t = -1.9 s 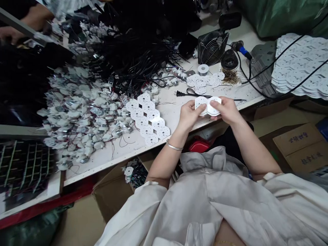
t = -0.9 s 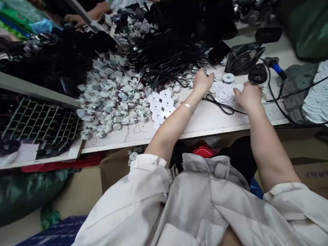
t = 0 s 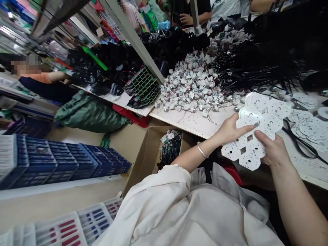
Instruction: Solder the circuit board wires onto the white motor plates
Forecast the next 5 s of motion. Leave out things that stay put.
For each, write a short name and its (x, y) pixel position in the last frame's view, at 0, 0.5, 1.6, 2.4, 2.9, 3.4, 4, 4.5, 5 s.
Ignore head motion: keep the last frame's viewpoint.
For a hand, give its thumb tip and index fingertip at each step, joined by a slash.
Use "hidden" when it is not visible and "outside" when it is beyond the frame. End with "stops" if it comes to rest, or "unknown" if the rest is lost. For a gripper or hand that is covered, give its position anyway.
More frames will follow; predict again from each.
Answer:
narrow panel of white circuit plates: (256, 130) (309, 139) (299, 139) (293, 159) outside outside outside (326, 173) (318, 162)
strip of white circuit plates: hidden hidden hidden (243, 118) (228, 122) stops
left hand: (257, 125)/(248, 117) (271, 141)/(262, 135) (293, 122)/(281, 128) (241, 121)/(236, 111) (286, 167)/(269, 161) (289, 150)/(268, 142) (291, 145)/(280, 142) (290, 142)/(279, 136) (288, 140)/(275, 135)
right hand: (255, 132)/(259, 128) (280, 146)/(294, 142) (313, 132)/(299, 134) (281, 152)/(270, 149) outside (310, 164)/(317, 160) (322, 160)/(324, 158) (304, 156)/(319, 156) (317, 165)/(319, 167)

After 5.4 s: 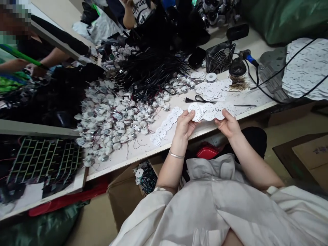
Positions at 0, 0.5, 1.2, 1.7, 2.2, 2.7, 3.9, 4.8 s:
narrow panel of white circuit plates: (210, 111) (212, 108) (209, 112) (210, 112) (228, 110) (215, 107) (217, 104) hidden
left hand: (196, 110)/(194, 110) (195, 108)/(193, 112) (201, 111)/(200, 110) (204, 111)/(203, 111) (199, 76)/(195, 78) (212, 109)/(207, 111) (214, 101)/(211, 106) unknown
right hand: (220, 107)/(221, 108) (218, 105)/(220, 108) (223, 106)/(214, 110) (221, 105)/(217, 109) (229, 105)/(231, 109) (217, 107)/(222, 116) (225, 99)/(222, 111) (226, 110)/(224, 118)

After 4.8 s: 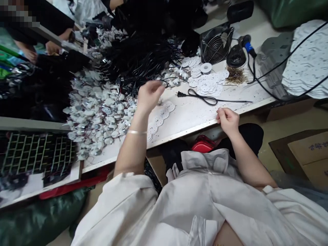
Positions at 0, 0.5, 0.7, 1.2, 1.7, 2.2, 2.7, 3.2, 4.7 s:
strip of white circuit plates: (160, 118) (161, 119) (162, 122) (179, 119) (190, 126) (193, 121) (191, 119) (197, 119) (212, 111)
right hand: (219, 109)/(217, 117) (198, 111)/(198, 113) (174, 119)/(172, 112) (190, 117)/(200, 114) (200, 120)/(208, 122) (202, 115)/(208, 119) (201, 115)/(209, 117) (200, 114)/(206, 114) (216, 107)/(214, 108)

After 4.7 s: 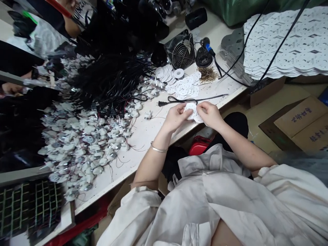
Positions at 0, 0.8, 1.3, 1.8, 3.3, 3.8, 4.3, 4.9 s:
strip of white circuit plates: (193, 112) (191, 110) (192, 112) (191, 103) (183, 102) hidden hidden hidden
left hand: (194, 111)/(191, 108) (183, 108)/(181, 110) (185, 107)/(183, 108) (180, 103)/(180, 104) (182, 95)/(179, 93) (190, 80)/(190, 78) (236, 107)/(240, 108) (254, 66)/(250, 53)
right hand: (198, 107)/(197, 108) (195, 104)/(204, 111) (198, 103)/(201, 110) (200, 91)/(202, 105) (193, 100)/(193, 101) outside (317, 51)/(319, 61) (309, 53)/(316, 54)

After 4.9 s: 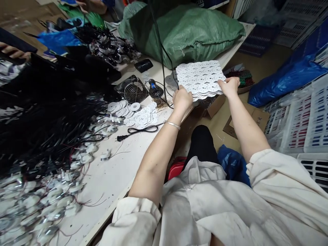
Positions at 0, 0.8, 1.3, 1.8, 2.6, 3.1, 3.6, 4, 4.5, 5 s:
large sheet of white circuit plates: (201, 77) (201, 76) (219, 63) (155, 119) (117, 140) (123, 170) (133, 148) (159, 140) (156, 147) (157, 149)
half sheet of white circuit plates: hidden hidden hidden hidden hidden hidden hidden (99, 176) (85, 190) (85, 190)
left hand: (190, 94)/(184, 86) (191, 86)/(185, 78) (206, 83)/(205, 76) (85, 167)/(87, 145) (102, 170)/(90, 173) (103, 168)/(118, 162) (105, 158)/(118, 157) (93, 172)/(97, 175) (155, 149)/(153, 147) (152, 151)/(146, 158)

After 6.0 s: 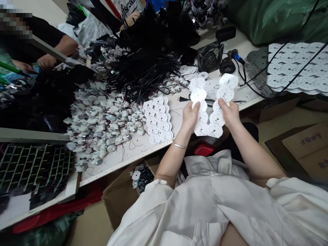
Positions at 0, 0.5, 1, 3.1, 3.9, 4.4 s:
large sheet of white circuit plates: (214, 109) (217, 100) (219, 102) (228, 106) (215, 107) (223, 109)
left hand: (199, 100)/(199, 103) (218, 101)/(214, 95) (194, 117)/(193, 112) unknown
right hand: (221, 97)/(218, 100) (223, 93)/(212, 94) (249, 94)/(233, 84) (220, 98)/(223, 104) (214, 107)/(217, 107) (223, 108)/(224, 109)

